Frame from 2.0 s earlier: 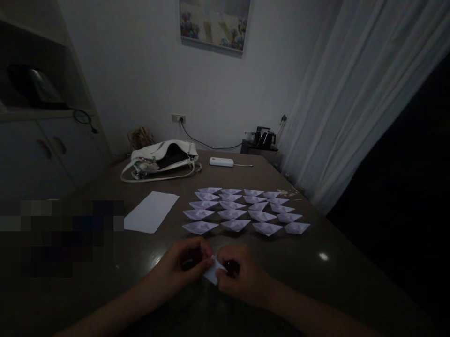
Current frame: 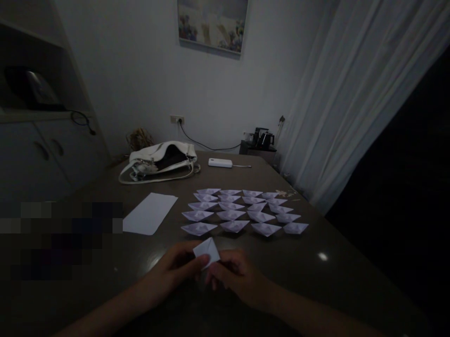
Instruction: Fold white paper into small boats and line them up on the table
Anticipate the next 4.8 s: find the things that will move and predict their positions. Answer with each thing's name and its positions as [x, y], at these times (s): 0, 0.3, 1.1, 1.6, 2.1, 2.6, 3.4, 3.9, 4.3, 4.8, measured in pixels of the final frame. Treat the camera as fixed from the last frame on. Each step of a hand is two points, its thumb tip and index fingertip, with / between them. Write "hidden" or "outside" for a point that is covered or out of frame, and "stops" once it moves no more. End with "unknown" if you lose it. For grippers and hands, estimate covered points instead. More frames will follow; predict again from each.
folded white paper boat: [207, 253] [210, 260] [212, 269] [210, 266] [210, 271] [211, 270] [213, 248] [213, 241] [214, 240] [213, 257]
left hand: [214, 258]/[213, 267] [216, 262]/[212, 278] [213, 259]/[206, 274] [210, 254]/[206, 261] [211, 261]/[209, 264] [209, 257]/[206, 263] [198, 237]/[198, 243] [197, 231]/[193, 236] [198, 231]/[192, 237] [212, 266]/[208, 264]
right hand: [209, 266]/[205, 284] [210, 272]/[207, 293] [205, 280]/[215, 291] [205, 286]/[218, 291] [212, 264]/[212, 267] [218, 260]/[216, 264] [227, 242]/[227, 245] [234, 236]/[233, 241] [235, 230]/[236, 235] [222, 245]/[224, 249]

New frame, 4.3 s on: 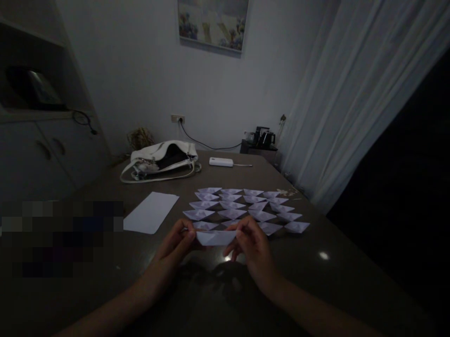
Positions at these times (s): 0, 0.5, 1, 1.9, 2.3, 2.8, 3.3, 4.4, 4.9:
folded white paper boat: [215, 239] [214, 255] [214, 258] [213, 251] [213, 250] [214, 247] [215, 246] [214, 248] [213, 281]
left hand: [199, 229]/[194, 235] [214, 265]/[209, 262] [214, 271]/[209, 265] [211, 253]/[210, 252] [211, 253]/[210, 247] [215, 253]/[209, 260] [216, 252]/[207, 264] [217, 259]/[211, 274] [218, 269]/[211, 283]
right hand: [237, 228]/[238, 234] [224, 244]/[226, 248] [224, 244]/[225, 249] [212, 258]/[215, 249] [213, 255]/[213, 263] [216, 247]/[215, 258] [217, 244]/[218, 255] [216, 251]/[216, 263] [212, 264]/[217, 282]

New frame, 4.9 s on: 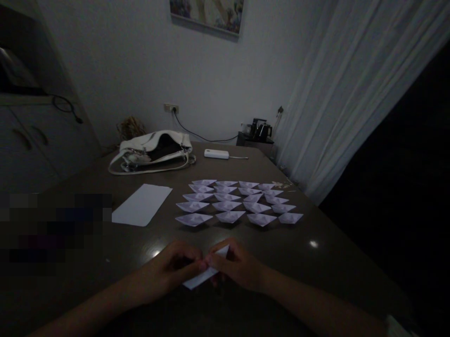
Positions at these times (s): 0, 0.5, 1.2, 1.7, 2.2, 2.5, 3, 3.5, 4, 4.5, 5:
folded white paper boat: [206, 271] [209, 267] [208, 258] [213, 240] [213, 237] [214, 238] [204, 247] [210, 236] stops
left hand: [211, 260]/[204, 273] [214, 263]/[209, 277] [215, 268]/[211, 278] [212, 251]/[202, 266] [207, 238]/[197, 265] [208, 240]/[202, 256] [206, 243]/[198, 253] [204, 243]/[213, 240] [208, 250]/[216, 236] stops
right hand: [205, 256]/[210, 272] [215, 239]/[217, 273] [222, 229]/[219, 265] [210, 242]/[210, 266] [220, 227]/[218, 263] [216, 231]/[215, 259] [201, 263]/[201, 266] [205, 250]/[203, 247] [206, 247]/[202, 246] [206, 249]/[202, 246] [208, 250]/[204, 249]

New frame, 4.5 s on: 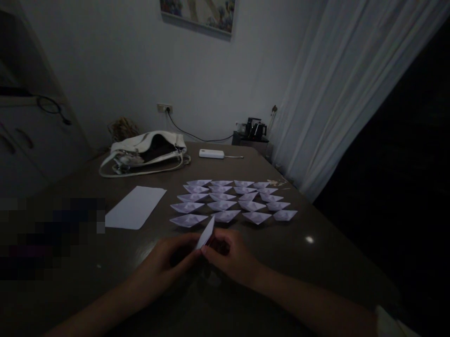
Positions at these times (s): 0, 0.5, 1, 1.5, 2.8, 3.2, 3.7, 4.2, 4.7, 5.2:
folded white paper boat: [207, 234] [207, 234] [208, 239] [203, 242] [203, 244] [202, 246] [201, 250] [201, 255] [200, 260] [199, 264]
left hand: [203, 251]/[212, 238] [201, 251]/[210, 238] [200, 258]/[209, 239] [194, 242]/[203, 235] [194, 244]/[197, 243] [194, 244]/[196, 244] [192, 249]/[204, 241] [197, 254]/[210, 251] [195, 258]/[209, 259] [197, 257]/[207, 262]
right hand: [201, 250]/[197, 247] [202, 251]/[199, 250] [206, 249]/[200, 250] [201, 242]/[198, 246] [204, 242]/[194, 249] [201, 246]/[194, 252] [197, 253]/[194, 254] [196, 262]/[193, 252] [195, 266]/[194, 258] [195, 267]/[195, 258]

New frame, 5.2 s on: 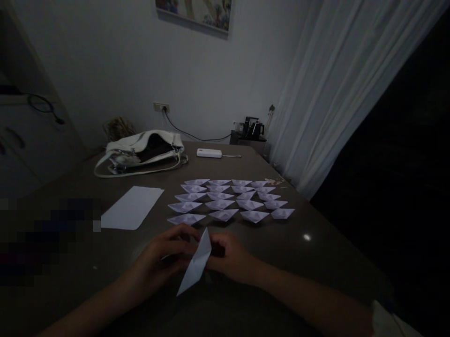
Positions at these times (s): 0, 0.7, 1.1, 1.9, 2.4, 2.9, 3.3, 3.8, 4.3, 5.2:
folded white paper boat: [197, 263] [202, 248] [203, 245] [204, 243] [198, 257] [197, 263] [199, 254] [206, 230] [176, 191] [170, 181]
left hand: [195, 257]/[205, 262] [200, 252]/[200, 253] [191, 239]/[200, 246] [193, 247]/[201, 252] [194, 258]/[208, 251] [193, 261]/[208, 259] [197, 254]/[210, 247] [196, 248]/[199, 244] [158, 192]/[159, 192] [160, 178]/[158, 174]
right hand: [193, 266]/[194, 258] [200, 254]/[201, 246] [200, 250]/[203, 242] [200, 242]/[204, 242] [193, 264]/[192, 247] [193, 268]/[192, 256] [194, 254]/[196, 247] [206, 229]/[208, 229] [199, 243]/[202, 239] [194, 256]/[197, 251]

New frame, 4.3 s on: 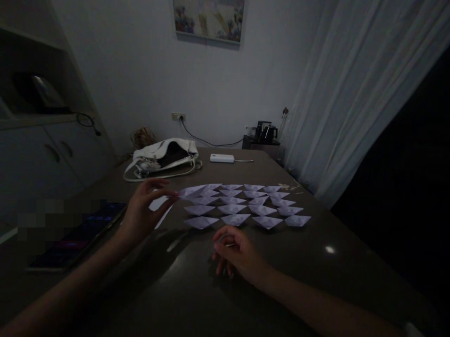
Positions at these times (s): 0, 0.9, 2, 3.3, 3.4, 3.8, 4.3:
folded white paper boat: [192, 194] [186, 185] stops
white paper sheet: [157, 212] [157, 212] [157, 212] [143, 216] [131, 218] [130, 222] [190, 240]
left hand: [176, 195]/[177, 194] [177, 181]/[175, 178] [180, 182]/[178, 180] [167, 194]/[165, 190] [164, 189]/[163, 185] [185, 195]/[189, 179] [199, 213]/[197, 212]
right hand: [212, 244]/[215, 241] [208, 256]/[210, 252] [207, 260]/[210, 255] [207, 260]/[209, 254] [207, 261]/[208, 255] [214, 251]/[205, 239] [217, 235]/[216, 238]

